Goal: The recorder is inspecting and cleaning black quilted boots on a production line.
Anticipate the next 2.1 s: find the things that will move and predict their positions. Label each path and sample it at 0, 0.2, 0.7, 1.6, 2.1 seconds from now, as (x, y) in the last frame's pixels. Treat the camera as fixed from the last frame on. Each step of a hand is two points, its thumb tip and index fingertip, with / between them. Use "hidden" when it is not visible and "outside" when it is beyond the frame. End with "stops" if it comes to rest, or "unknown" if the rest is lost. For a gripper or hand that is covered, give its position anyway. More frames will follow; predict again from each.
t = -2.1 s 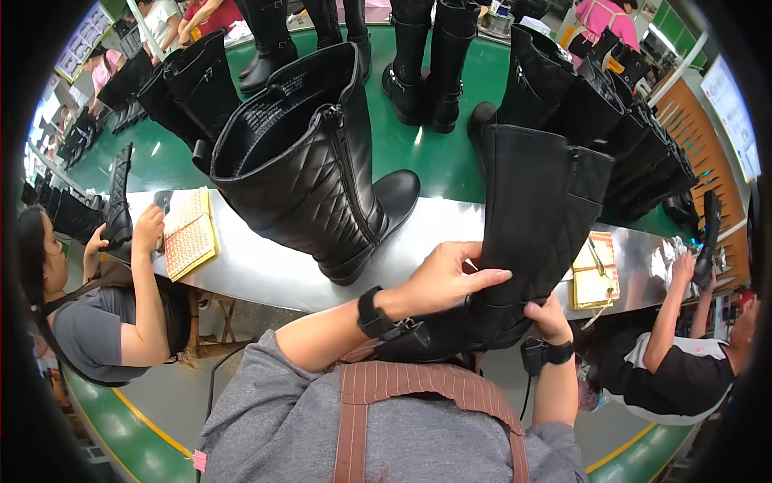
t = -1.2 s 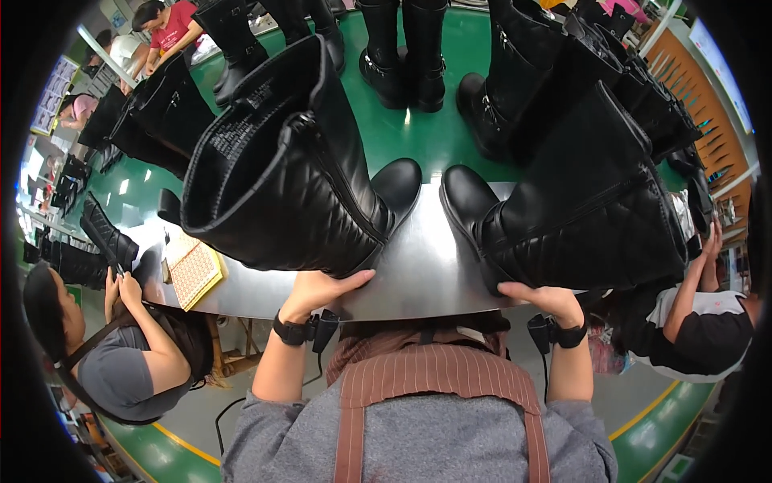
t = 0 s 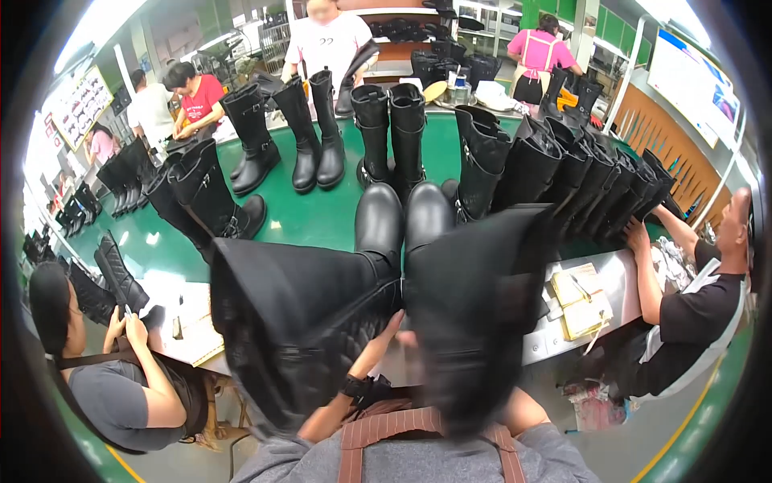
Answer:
black quilted boot: (464, 296) (361, 314) (474, 233) (441, 202) (419, 209)
black quilted boot: (326, 302) (238, 319) (509, 334) (356, 209) (337, 225)
left hand: (398, 320)/(398, 311) (389, 311)/(381, 290) (395, 313)/(376, 266) (333, 299)/(367, 284) (315, 307)/(342, 293)
right hand: (413, 335)/(428, 290) (437, 304)/(461, 261) (440, 278)/(416, 264) (476, 290)/(446, 285) (462, 292)/(435, 288)

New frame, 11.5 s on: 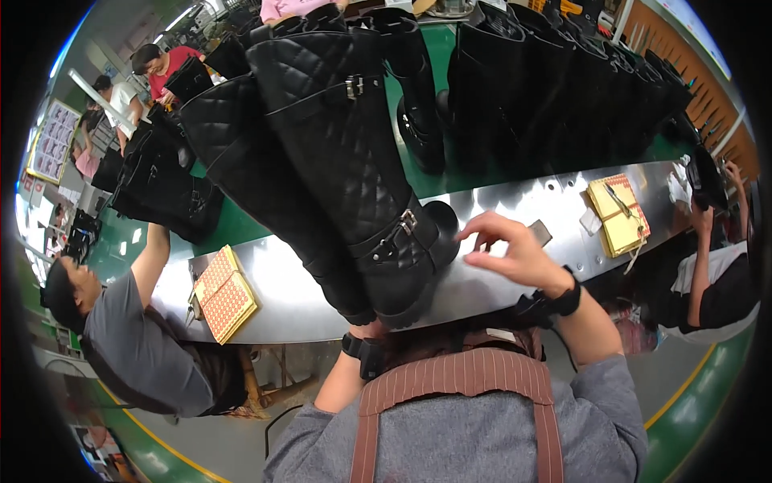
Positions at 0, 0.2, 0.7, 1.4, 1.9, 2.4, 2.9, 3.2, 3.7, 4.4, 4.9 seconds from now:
right hand: (475, 249)/(475, 227) (421, 269)/(428, 248) (421, 266)/(426, 252) (430, 262)/(429, 250) (440, 275)/(428, 259) (437, 271)/(428, 257) (431, 269)/(433, 257) (425, 270)/(429, 259) (423, 267)/(430, 258) (474, 248)/(476, 245) (423, 264)/(423, 247)

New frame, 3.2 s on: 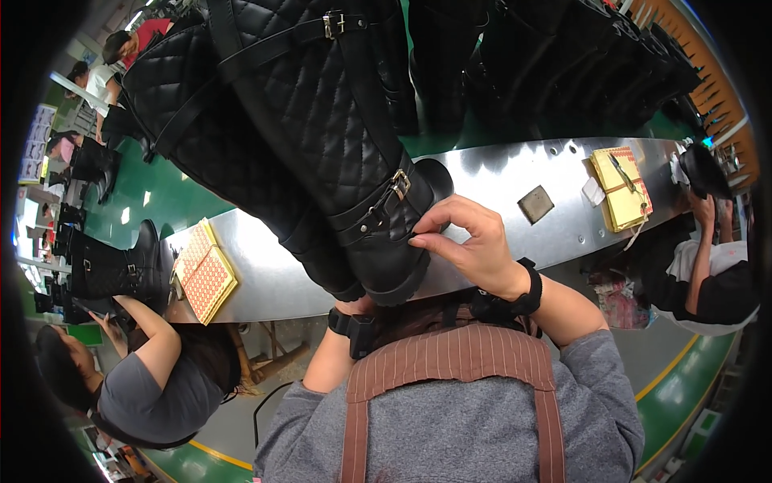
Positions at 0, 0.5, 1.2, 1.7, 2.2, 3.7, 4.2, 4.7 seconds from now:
black quilted boot: hidden hidden hidden hidden hidden (386, 181) (391, 171) (395, 166)
small brown rubber cleaning block: (536, 204) (536, 204) (536, 204) (536, 204) (536, 204) (533, 199) (527, 244) (515, 235)
right hand: (417, 240)/(422, 229) (415, 237)/(423, 227) (474, 218)/(476, 214) (415, 233)/(415, 213) (409, 181)/(413, 141) (519, 208)/(539, 180) (497, 241)/(506, 238) (489, 237)/(498, 220)

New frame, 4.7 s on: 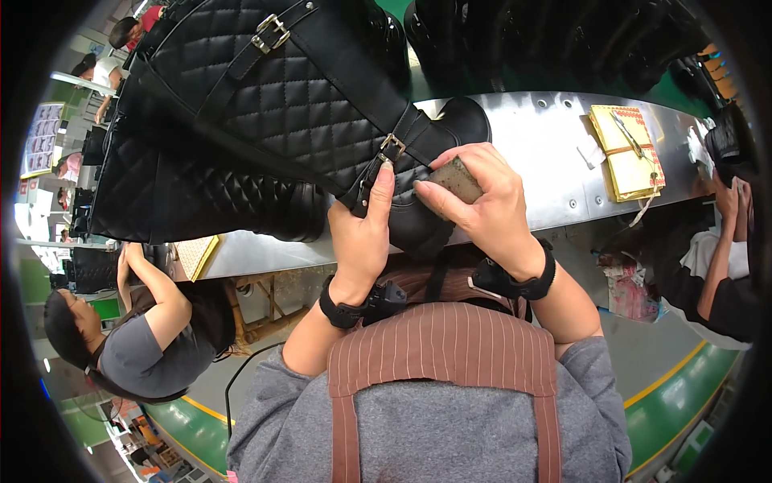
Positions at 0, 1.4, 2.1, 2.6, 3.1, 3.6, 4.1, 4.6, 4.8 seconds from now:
black quilted boot: (326, 115) (341, 105) (349, 104) (336, 108) (336, 113) (337, 114) (332, 115) (346, 117) (314, 132)
small brown rubber cleaning block: (454, 184) (462, 176) (470, 185) (536, 173) stops
left hand: (385, 171)/(391, 166) (392, 153)/(400, 165) (395, 155)/(399, 169) (382, 158)/(389, 171) (383, 157)/(387, 163) (385, 158)/(389, 167) (380, 163)/(385, 176) (349, 197)/(330, 191) (335, 233)/(257, 248)
right hand: (436, 189)/(447, 170) (440, 180)/(453, 166) (443, 183)/(455, 170) (524, 168)/(543, 157) (430, 199)/(434, 187) (427, 192)/(429, 182) (517, 127)/(520, 122) (454, 167)/(463, 129) (376, 192)/(371, 138)

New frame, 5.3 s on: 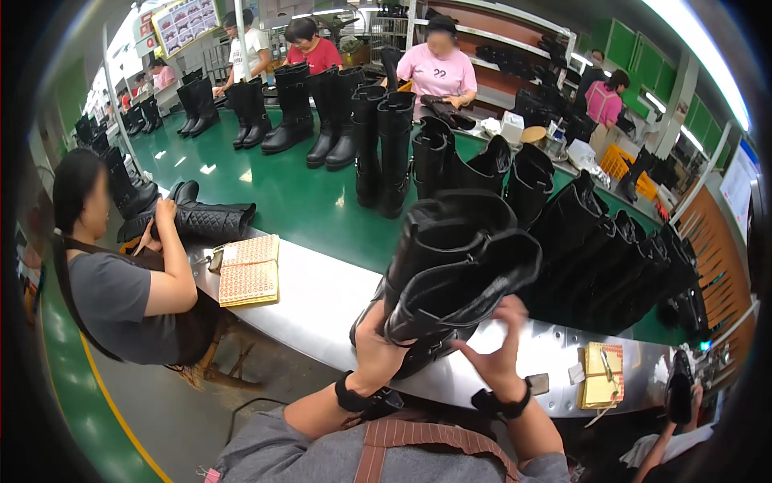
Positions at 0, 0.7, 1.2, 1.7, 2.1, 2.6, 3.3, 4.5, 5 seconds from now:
black quilted boot: (446, 302) (489, 347) (598, 190) (559, 66) (530, 138) (515, 124) (515, 124) (515, 124) hidden
black quilted boot: (428, 242) (540, 306) (640, 256) (581, 96) (550, 144) (542, 139) (545, 136) (545, 136) hidden
pair of black buckled boots: (382, 147) (382, 147) (382, 147) (382, 147) (382, 147) (382, 147) (382, 147) (333, 142) (434, 268)
left hand: (426, 332)/(395, 289) (470, 376)/(473, 338) (332, 278)/(338, 263) (361, 265)/(361, 268) (361, 282)/(360, 284) (371, 283)/(370, 285) (367, 270)/(366, 273) (339, 161)/(327, 162) (419, 319)/(405, 302)
right hand: (452, 343)/(491, 308) (539, 355)/(542, 290) (748, 180)/(740, 174) (613, 55)/(627, 66) (560, 132)/(566, 128) (562, 130)/(563, 120) (533, 382)/(534, 360) (507, 397)/(507, 393) (466, 403)/(504, 342)

